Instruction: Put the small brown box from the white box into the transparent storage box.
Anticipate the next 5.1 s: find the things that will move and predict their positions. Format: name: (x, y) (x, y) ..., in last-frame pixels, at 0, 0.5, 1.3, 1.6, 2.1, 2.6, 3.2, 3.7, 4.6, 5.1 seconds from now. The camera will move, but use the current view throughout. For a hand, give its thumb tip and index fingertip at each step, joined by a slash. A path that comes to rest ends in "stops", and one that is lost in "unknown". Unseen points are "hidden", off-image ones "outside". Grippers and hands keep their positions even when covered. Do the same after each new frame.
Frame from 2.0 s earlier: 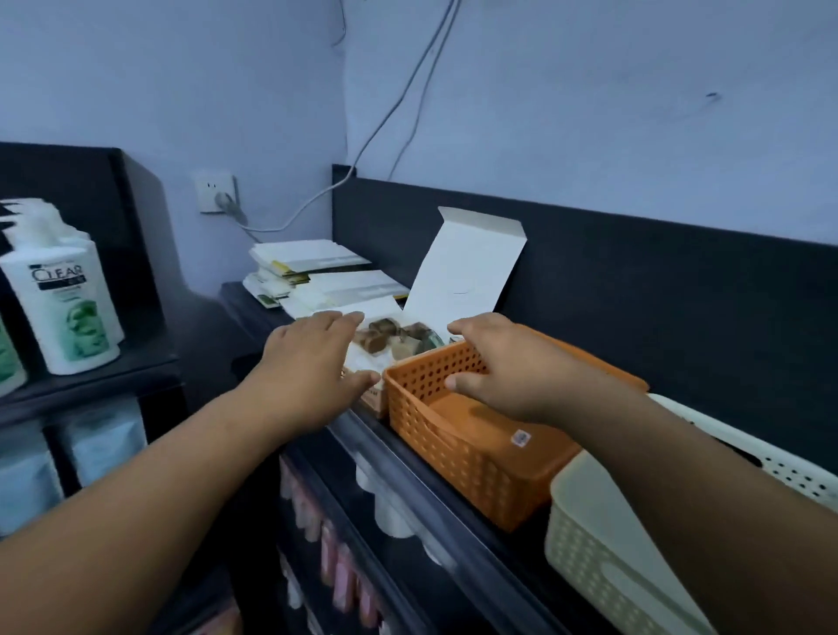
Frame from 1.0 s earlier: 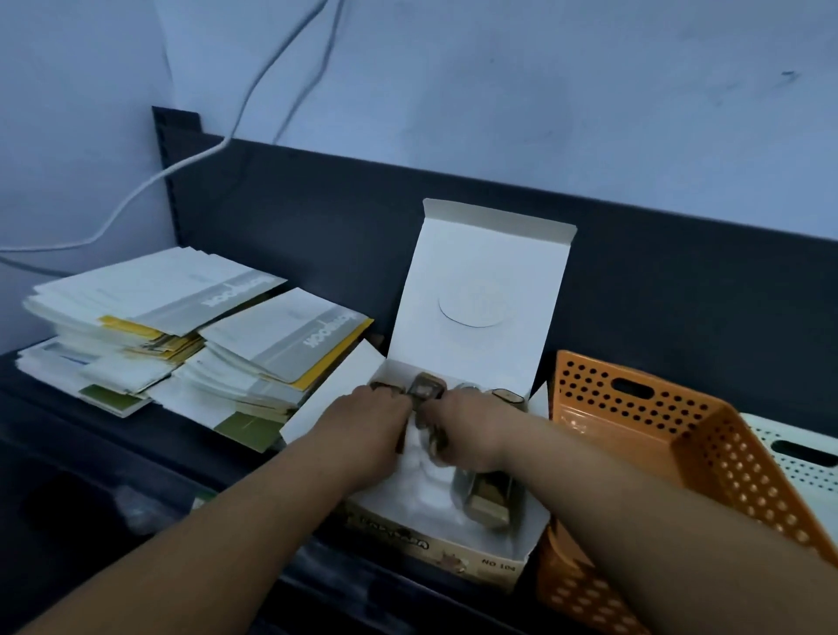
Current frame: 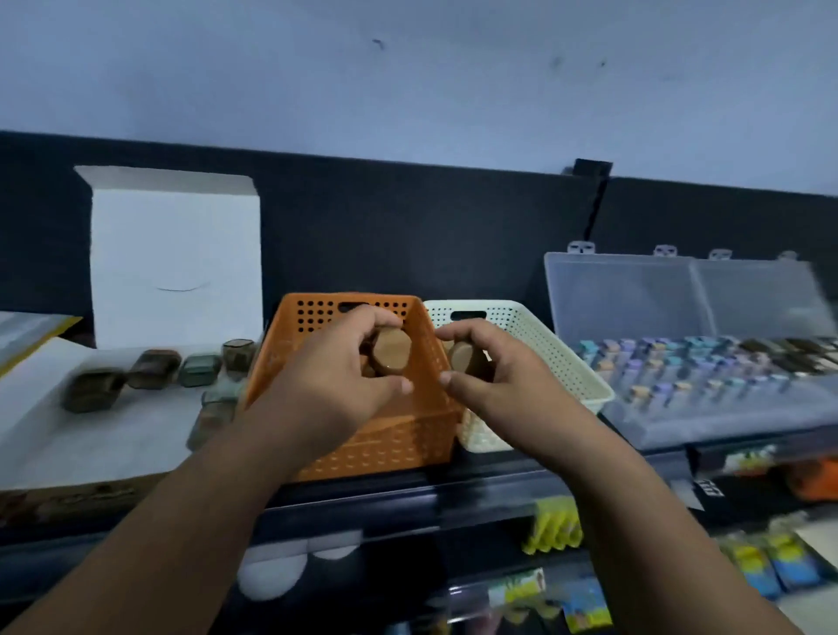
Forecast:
small box with dark brown lid: (389, 350) outside outside outside outside outside stops
small box with tan lid: (466, 360) outside outside outside outside outside outside stops
left hand: (419, 381)/(414, 321) outside outside outside outside outside/(816, 370) (810, 380)/(761, 320) (694, 576)/(597, 466) (160, 432)/(67, 350) (105, 388)/(98, 348)
right hand: (436, 375)/(428, 334) outside outside outside outside outside (804, 381)/(767, 330) (675, 509)/(616, 406) (219, 379)/(190, 332) (175, 431)/(159, 389)

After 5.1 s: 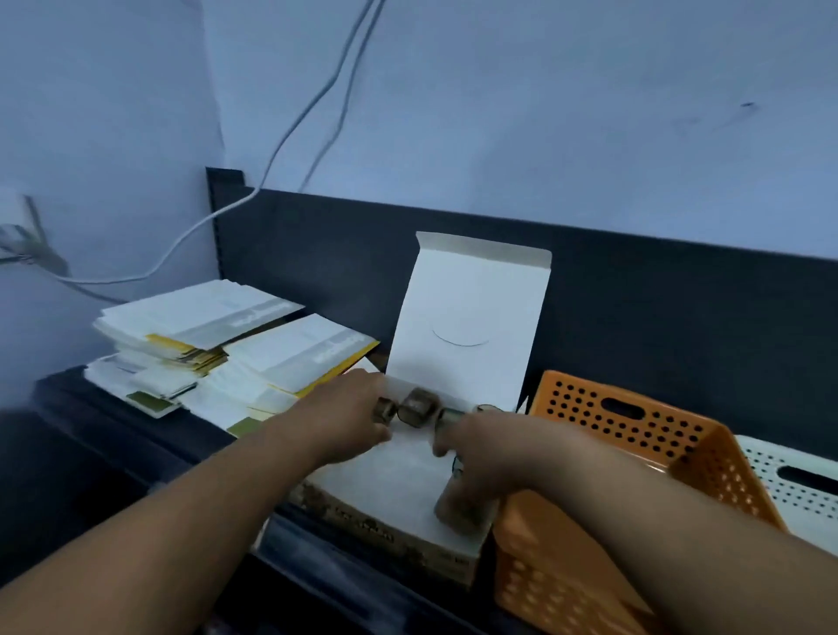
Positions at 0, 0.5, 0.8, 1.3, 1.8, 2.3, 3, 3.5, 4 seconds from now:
small box with tan lid: (384, 410) (401, 395) (412, 386) (516, 413) (747, 599) hidden hidden hidden hidden
small box with tan lid: (460, 505) (452, 458) (485, 398) (627, 438) outside hidden hidden hidden hidden
left hand: (394, 426)/(397, 387) (381, 406)/(390, 405) (421, 407)/(417, 383) (578, 417)/(550, 410) (787, 631)/(813, 583) unknown
right hand: (437, 498)/(428, 441) (433, 485)/(432, 440) (444, 407)/(476, 394) (600, 409)/(588, 400) outside unknown

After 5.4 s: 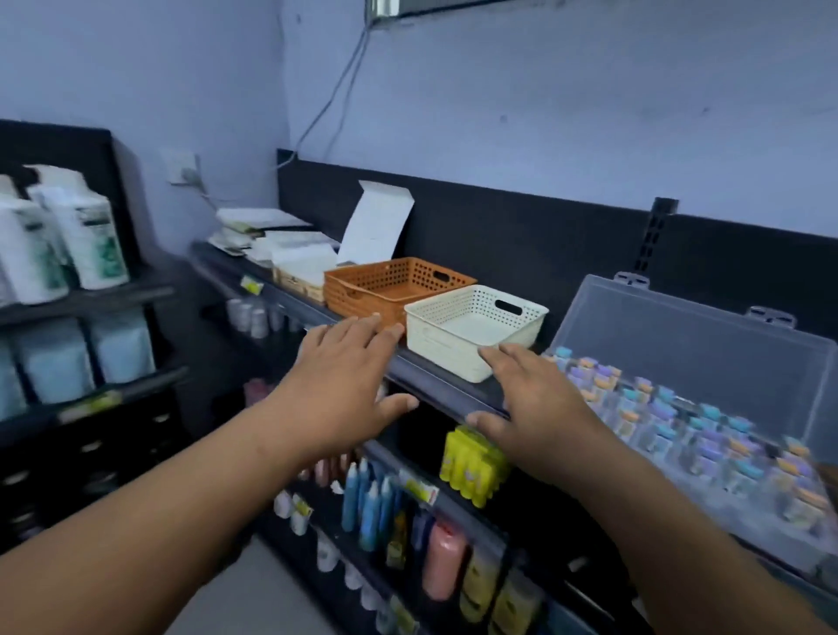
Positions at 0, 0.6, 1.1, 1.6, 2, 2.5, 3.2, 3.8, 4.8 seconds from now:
small box with dark brown lid: (344, 265) (344, 265) (344, 265) (341, 259) (356, 272) (348, 260) (356, 230) (402, 332) (759, 427)
small box with green lid: (358, 273) (358, 273) (358, 273) (358, 273) (355, 269) (357, 260) (370, 244) (422, 372) outside
left hand: (423, 388)/(406, 307) (287, 314)/(278, 260) (309, 253)/(305, 221) (333, 255)/(345, 235) (347, 264)/(350, 263) (343, 258)/(343, 249) (354, 239)/(363, 220) (413, 328)/(414, 319) (776, 421)/(806, 421)
right hand: (463, 407)/(481, 335) (335, 310)/(352, 271) (346, 253)/(353, 229) (352, 260)/(360, 248) (348, 266)/(351, 264) (356, 259)/(355, 255) (368, 246)/(375, 235) (419, 379)/(439, 346) outside

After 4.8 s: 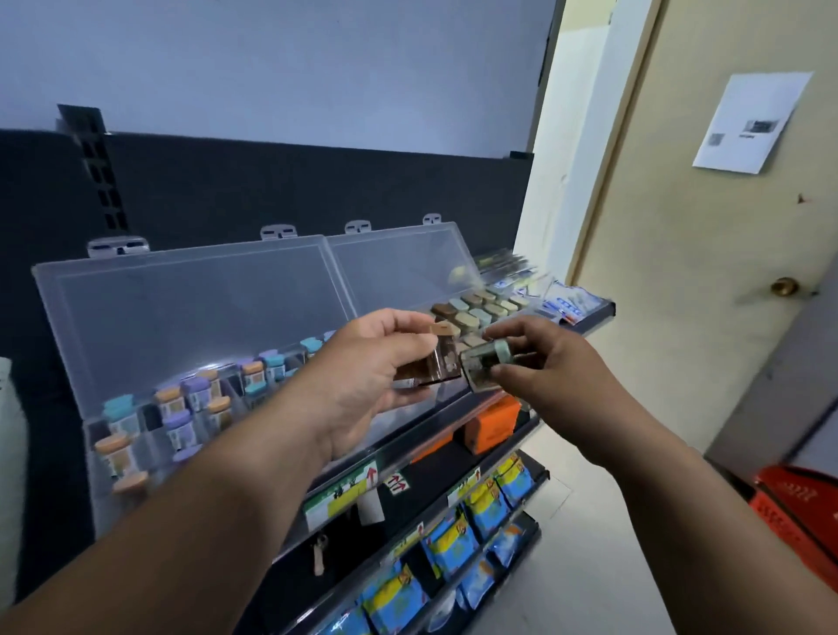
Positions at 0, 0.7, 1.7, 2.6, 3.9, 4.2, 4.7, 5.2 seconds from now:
small box with dark brown lid: (428, 359) (518, 296) (509, 324) stops
small box with green lid: (486, 364) (543, 289) (523, 318) stops
left hand: (431, 345)/(439, 330) (531, 307)/(521, 275) (521, 328)/(498, 324) (402, 364)/(348, 323) unknown
right hand: (492, 367)/(480, 335) (544, 286)/(541, 272) (513, 316)/(510, 314) (438, 344)/(408, 312) unknown

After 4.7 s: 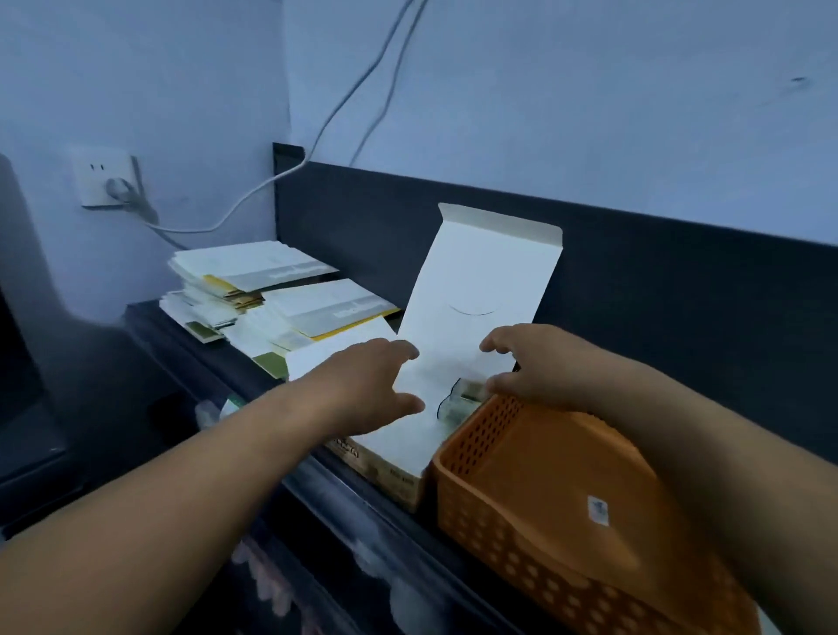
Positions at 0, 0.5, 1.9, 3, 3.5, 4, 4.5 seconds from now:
small box with green lid: (456, 411) (461, 412) (510, 340) hidden hidden hidden hidden
small box with tan lid: (469, 390) (469, 390) (606, 383) hidden hidden hidden hidden
left hand: (428, 398)/(423, 343) (453, 420)/(460, 405) (530, 331)/(541, 326) unknown
right hand: (479, 383)/(476, 340) (483, 377)/(483, 342) (592, 393)/(622, 355) unknown

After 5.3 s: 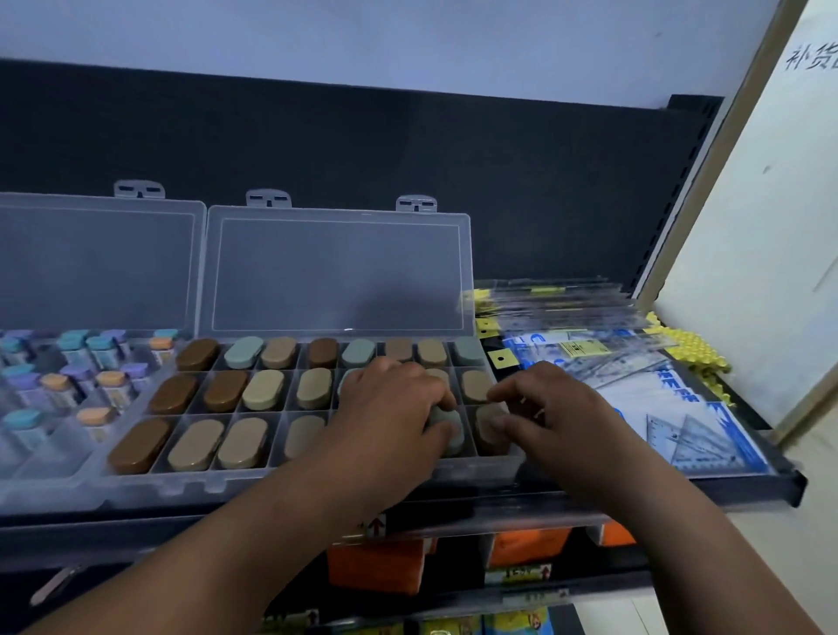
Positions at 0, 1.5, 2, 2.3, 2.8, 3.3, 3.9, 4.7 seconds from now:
left hand: (469, 406)/(469, 389) (273, 345)/(268, 309) (163, 362)/(182, 331) (123, 374)/(145, 334) outside outside outside outside
right hand: (488, 415)/(481, 392) (446, 329)/(446, 307) (345, 339)/(356, 327) (349, 356)/(348, 342) (36, 432)/(57, 401) (59, 436)/(66, 404) outside outside

